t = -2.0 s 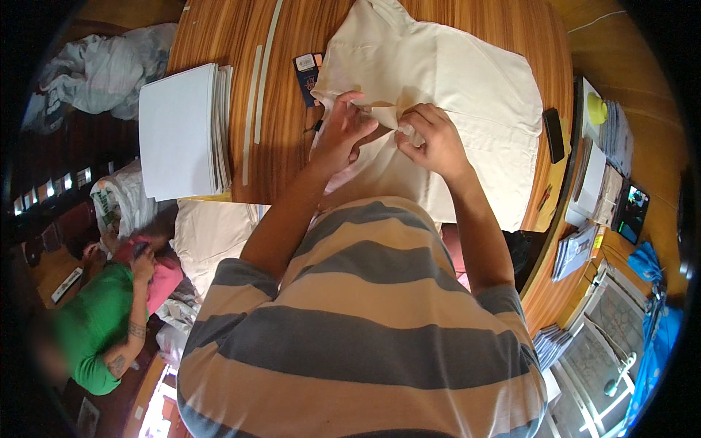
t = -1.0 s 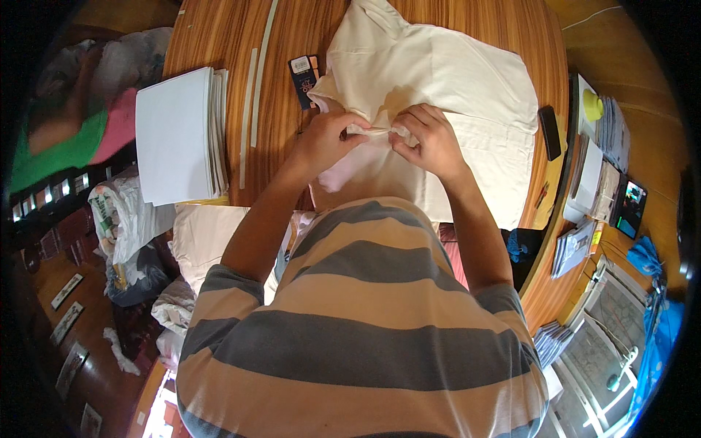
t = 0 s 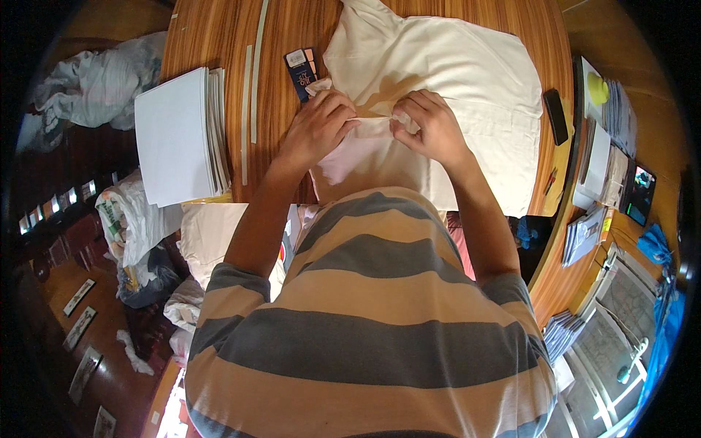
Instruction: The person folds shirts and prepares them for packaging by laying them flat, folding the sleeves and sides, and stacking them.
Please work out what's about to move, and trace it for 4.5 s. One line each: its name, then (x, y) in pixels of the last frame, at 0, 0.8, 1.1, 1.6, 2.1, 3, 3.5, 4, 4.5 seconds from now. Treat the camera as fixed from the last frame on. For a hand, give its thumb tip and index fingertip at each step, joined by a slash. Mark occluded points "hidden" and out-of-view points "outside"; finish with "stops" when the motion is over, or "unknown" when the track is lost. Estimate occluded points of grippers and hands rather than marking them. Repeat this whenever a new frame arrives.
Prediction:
cream long-sleeved shirt: (444, 88) (434, 98) (433, 99) (434, 99) (435, 100) (445, 112) (451, 110) (454, 105) (458, 111)
right hand: (398, 124)/(401, 112) (365, 131)/(369, 121) (367, 133)/(369, 125) (366, 138)/(372, 127) (369, 128)/(376, 118) (377, 132)/(383, 120) (386, 127)/(395, 119) (393, 127)/(399, 118) (395, 126)/(400, 117)

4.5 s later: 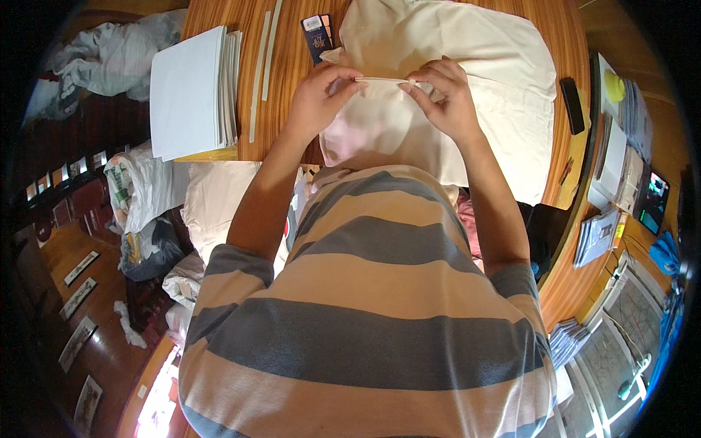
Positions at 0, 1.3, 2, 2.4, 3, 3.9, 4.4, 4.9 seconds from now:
cream long-sleeved shirt: (471, 77) (477, 71) (452, 49) (446, 55) (455, 58) (461, 96) (466, 103) (469, 102)
left hand: (359, 87)/(355, 75) (367, 85)/(363, 75) (373, 82)/(370, 76) (382, 81)/(376, 78) (385, 86)/(378, 78) (345, 65)/(342, 55) (357, 67)/(355, 58) (362, 70)/(365, 60)
right hand: (406, 88)/(412, 79) (413, 90)/(419, 82) (415, 88)/(421, 80) (416, 88)/(421, 81) (419, 89)/(424, 83) (387, 77)/(389, 71) (398, 82)/(402, 75) (401, 89)/(403, 82)

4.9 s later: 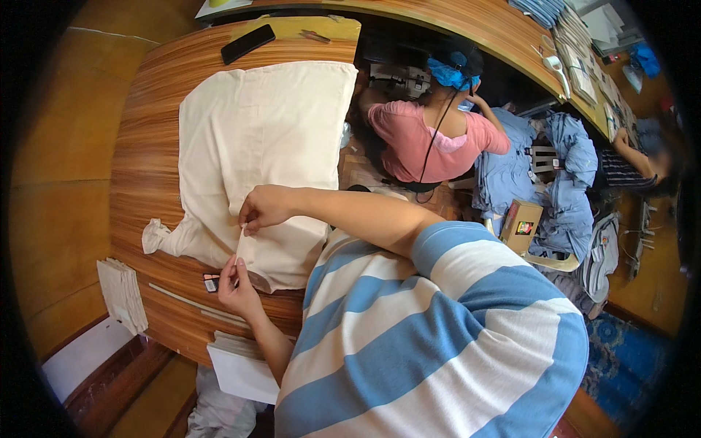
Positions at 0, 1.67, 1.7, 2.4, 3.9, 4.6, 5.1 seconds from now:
cream long-sleeved shirt: (257, 166) (234, 178) (235, 179) (234, 174) stops
left hand: (239, 261)/(232, 256) (244, 253)/(238, 253) stops
right hand: (248, 235)/(246, 229) (253, 218)/(250, 214) (253, 219)/(249, 214) (251, 220)/(247, 217) (252, 212)/(249, 210) stops

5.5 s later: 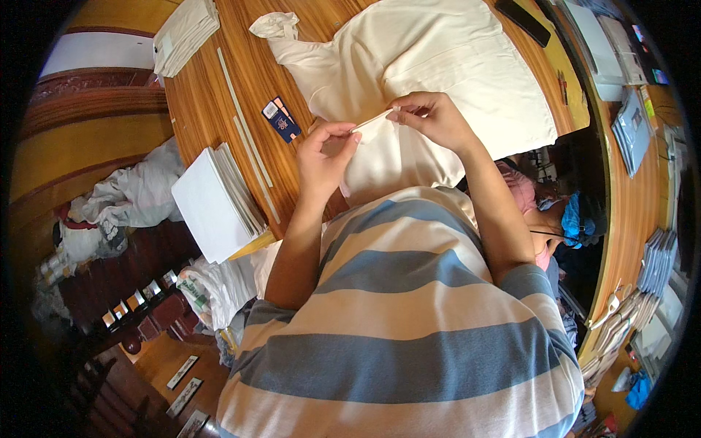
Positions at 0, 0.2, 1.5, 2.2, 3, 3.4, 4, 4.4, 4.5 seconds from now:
cream long-sleeved shirt: (425, 74) (423, 78) (431, 90) (426, 81) (427, 63) (427, 82) (434, 76) (439, 71) (439, 72)
left hand: (356, 137)/(350, 126) (354, 135)/(350, 125) (363, 131)/(360, 123) (345, 135)/(340, 129) (348, 131)/(346, 124) (351, 132)/(352, 123) (344, 131)/(343, 123) stops
right hand: (394, 116)/(391, 109) (394, 120)/(391, 110) (375, 126)/(375, 121) (377, 128)/(378, 118) (391, 115)/(394, 107) (365, 130)/(366, 116) (388, 126)/(391, 116) unknown

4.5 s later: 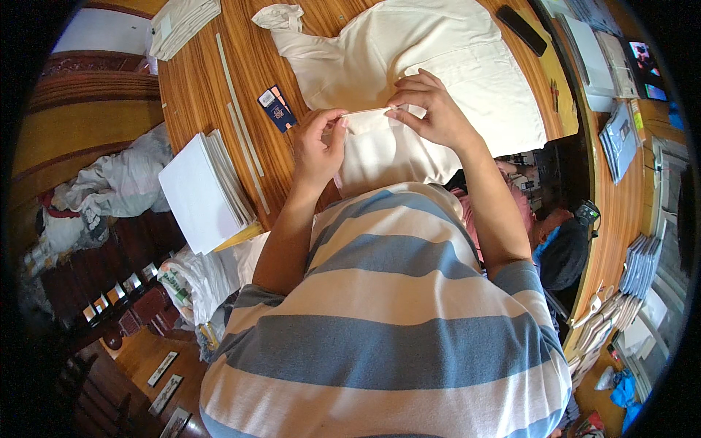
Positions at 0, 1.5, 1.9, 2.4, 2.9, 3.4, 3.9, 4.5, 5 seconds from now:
cream long-sleeved shirt: (440, 72) (429, 85) (429, 84) (430, 83) (421, 85) (435, 85) (438, 85) (441, 86) (430, 82)
left hand: (345, 120)/(343, 114) (363, 123)/(350, 97) (362, 122)/(346, 97) (363, 121)/(348, 98) (361, 123)/(348, 100) (340, 119)/(337, 114) (347, 119)/(344, 117) (348, 120)/(346, 115) (363, 124)/(360, 119)
right hand: (393, 115)/(393, 105) (374, 117)/(373, 113) (373, 118)/(371, 113) (373, 116)/(371, 113) (369, 117)/(366, 115) (358, 119)/(359, 119) (363, 121)/(363, 117) (365, 121)/(363, 119) (377, 118)/(374, 114)

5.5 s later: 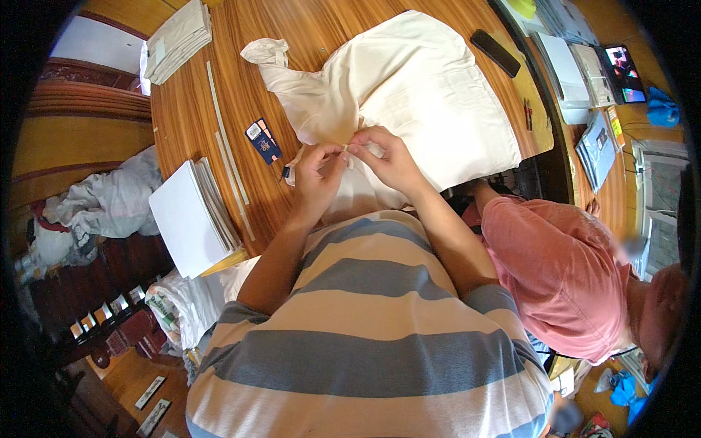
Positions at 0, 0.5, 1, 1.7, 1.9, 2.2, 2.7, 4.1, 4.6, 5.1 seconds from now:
cream long-sleeved shirt: (396, 109) (397, 104) (396, 101) (398, 97) (396, 102) (386, 120) (386, 120) (429, 150) (647, 355) (539, 290)
left hand: (346, 156)/(342, 152) (339, 154)/(335, 150) (336, 151)/(333, 145) (338, 149)/(336, 144) (339, 153)/(333, 142) (323, 184)/(311, 156) (292, 151)/(272, 129) (266, 281)/(267, 262) outside/(135, 412) unknown
right hand: (353, 149)/(353, 145) (370, 152)/(372, 143) (374, 148)/(377, 139) (376, 144)/(380, 137) (379, 145)/(382, 130) (448, 149)/(462, 127) (464, 163)/(480, 145) (533, 171)/(520, 167) (646, 201)/(640, 174) (662, 133)/(657, 108)

